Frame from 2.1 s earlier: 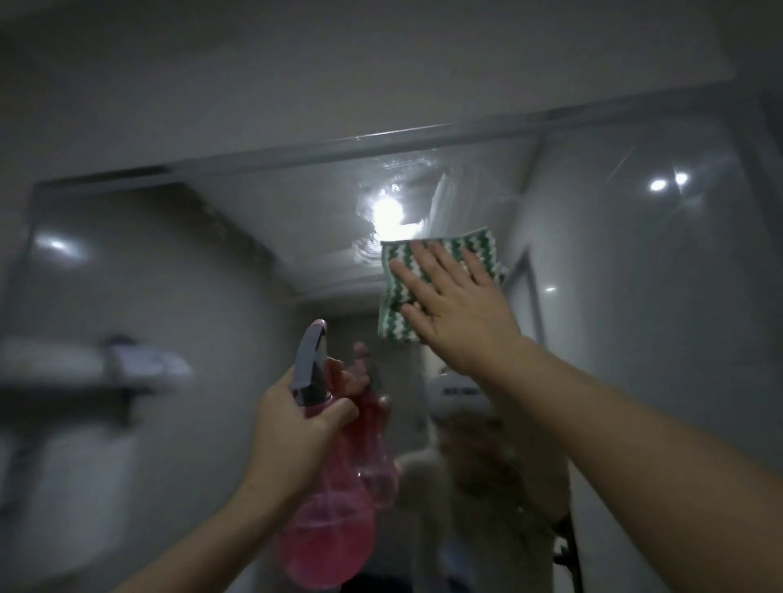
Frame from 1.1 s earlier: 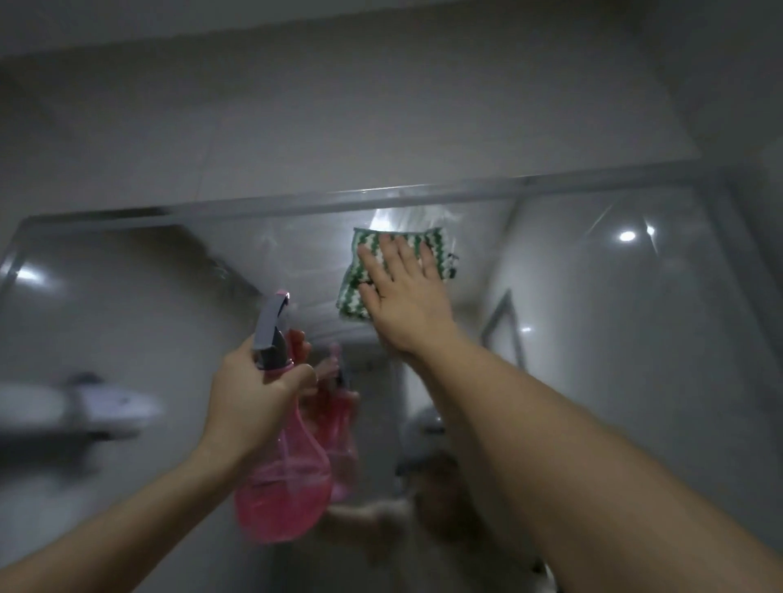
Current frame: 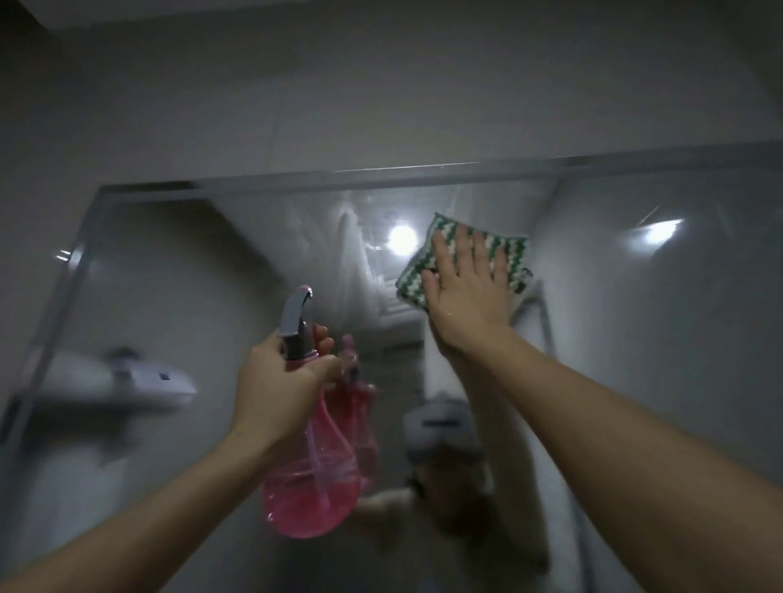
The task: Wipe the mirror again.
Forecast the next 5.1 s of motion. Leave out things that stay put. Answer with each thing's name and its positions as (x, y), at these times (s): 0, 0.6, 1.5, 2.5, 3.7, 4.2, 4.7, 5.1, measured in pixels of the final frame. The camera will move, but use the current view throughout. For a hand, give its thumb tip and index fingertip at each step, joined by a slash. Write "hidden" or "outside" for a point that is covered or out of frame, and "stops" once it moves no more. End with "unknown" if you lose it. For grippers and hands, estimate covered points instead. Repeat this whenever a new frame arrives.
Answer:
pink spray bottle: (313, 440) (223, 437) (252, 375) (348, 321) (457, 413) (566, 439) (745, 353) (653, 298)
green and white zigzag rag: (466, 264) (310, 275) (434, 206) (466, 188) (528, 269) (614, 292) outside (749, 159)
left hand: (343, 363)/(334, 337) (272, 372)/(268, 347) (292, 315)/(290, 297) (363, 265)/(369, 252) (490, 342)/(485, 325) (598, 366)/(589, 344) (775, 283)/(759, 267) (674, 239)/(676, 226)
right hand: (428, 267)/(440, 224) (282, 284)/(278, 243) (401, 207)/(412, 170) (440, 186)/(446, 149) (497, 272)/(506, 228) (585, 294)/(584, 247) (760, 220)/(756, 179) (716, 154)/(733, 124)

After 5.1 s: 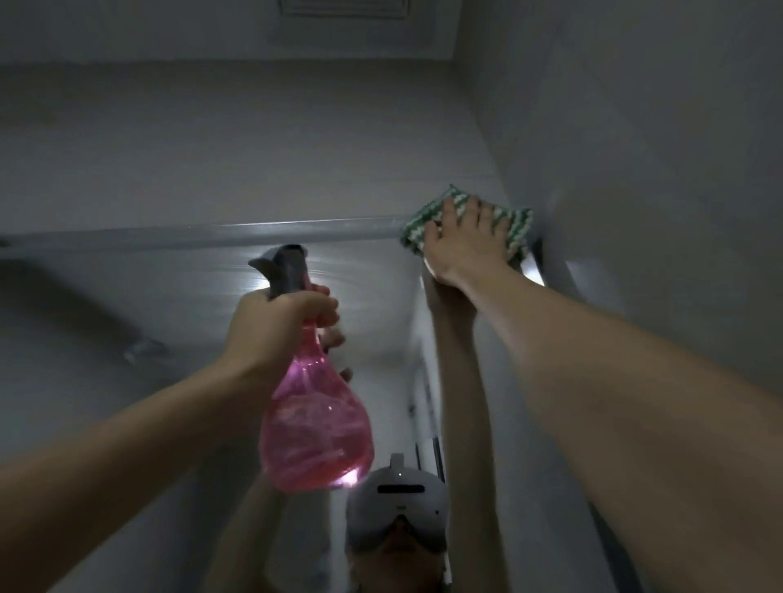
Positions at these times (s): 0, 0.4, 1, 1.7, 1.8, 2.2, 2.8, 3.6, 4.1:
pink spray bottle: (311, 385) (235, 416) (146, 455) (47, 585) outside hidden hidden hidden hidden
green and white zigzag rag: (467, 227) (367, 250) (356, 246) (316, 343) (385, 360) (509, 550) outside outside outside
left hand: (333, 315)/(336, 299) (270, 337)/(279, 317) (203, 368)/(222, 335) (124, 452)/(136, 421) (166, 492)/(168, 448) outside unknown
right hand: (433, 222)/(453, 194) (335, 253)/(342, 212) (319, 245)/(334, 209) (276, 354)/(274, 303) (345, 373)/(340, 318) (452, 588)/(462, 490) outside outside outside

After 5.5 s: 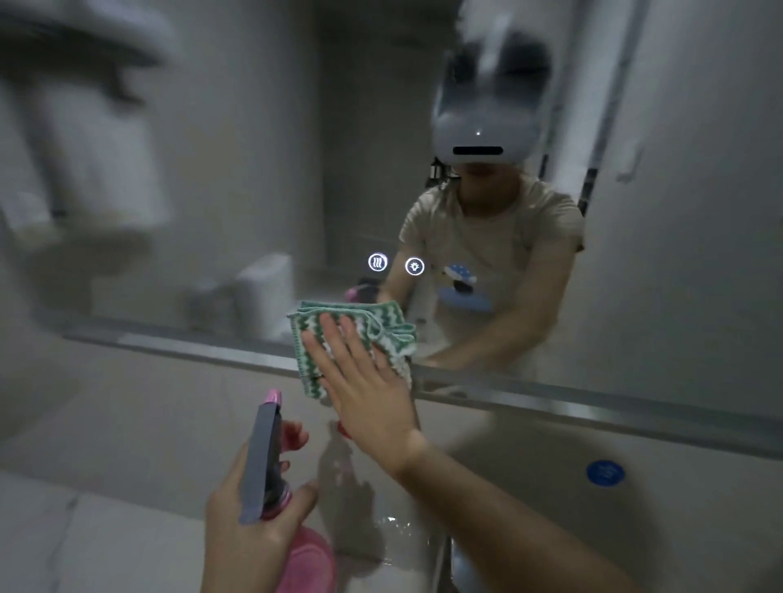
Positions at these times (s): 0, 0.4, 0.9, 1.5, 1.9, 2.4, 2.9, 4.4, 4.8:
pink spray bottle: (288, 520) (368, 545) (684, 541) (537, 476) (378, 473) (469, 494) (702, 496) (315, 245) (619, 308)
green and white zigzag rag: hidden (431, 337) outside (773, 264) (499, 242) (601, 256) outside outside outside
left hand: (327, 490)/(310, 423) (402, 482)/(375, 405) (713, 478)/(715, 433) (560, 425)/(555, 398) (403, 423)/(389, 355) (501, 432)/(478, 368) (746, 441)/(696, 373) (361, 170)/(347, 107) (708, 229)/(647, 161)

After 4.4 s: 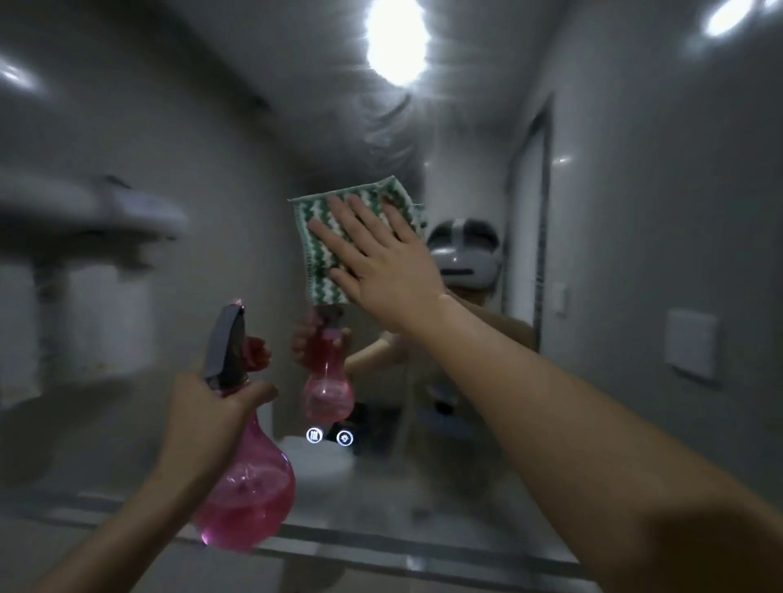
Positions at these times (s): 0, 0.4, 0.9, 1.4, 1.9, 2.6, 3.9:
pink spray bottle: (245, 450) (443, 508) (213, 559) outside outside outside outside
green and white zigzag rag: (357, 240) (666, 266) (441, 333) (204, 344) (221, 396) outside outside
left hand: (288, 383)/(275, 350) (490, 448)/(464, 389) (264, 484)/(264, 431) outside outside outside outside
right hand: (333, 259)/(320, 215) (617, 284)/(631, 224) (399, 352)/(406, 300) (174, 364)/(168, 320) (212, 415)/(196, 388) outside outside

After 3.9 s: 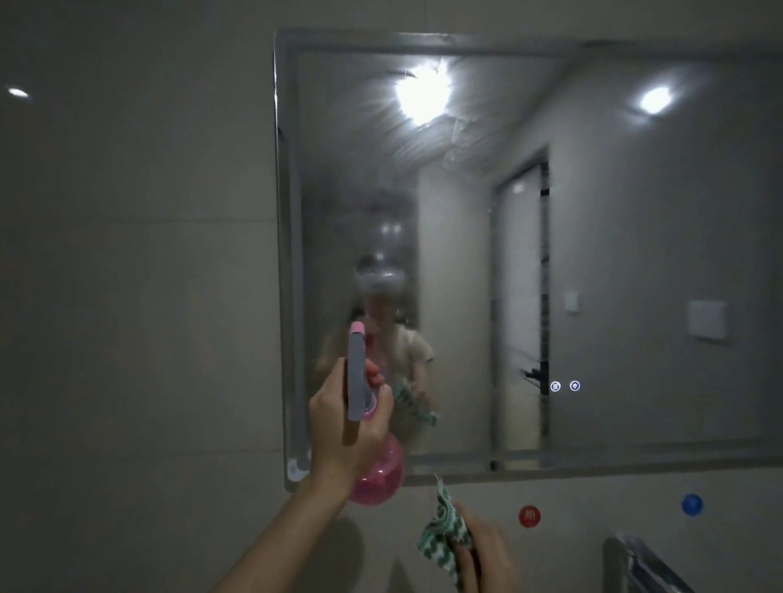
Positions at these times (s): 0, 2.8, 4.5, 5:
pink spray bottle: (371, 438) outside hidden hidden
green and white zigzag rag: (445, 536) outside hidden hidden
left hand: (385, 383)/(381, 376) outside unknown
right hand: (454, 532)/(454, 486) outside unknown

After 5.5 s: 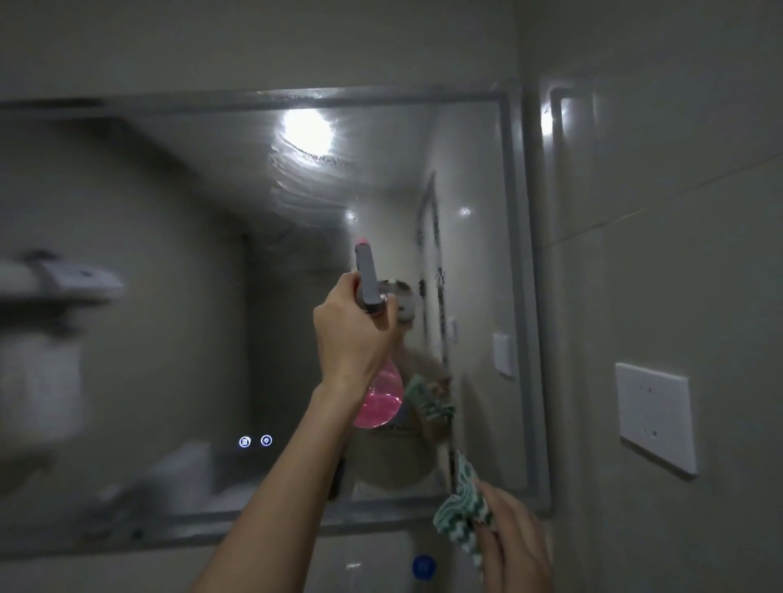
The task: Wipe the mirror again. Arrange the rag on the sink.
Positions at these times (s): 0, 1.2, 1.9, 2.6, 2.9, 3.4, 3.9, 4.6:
green and white zigzag rag: hidden outside outside (29, 390) outside outside outside outside

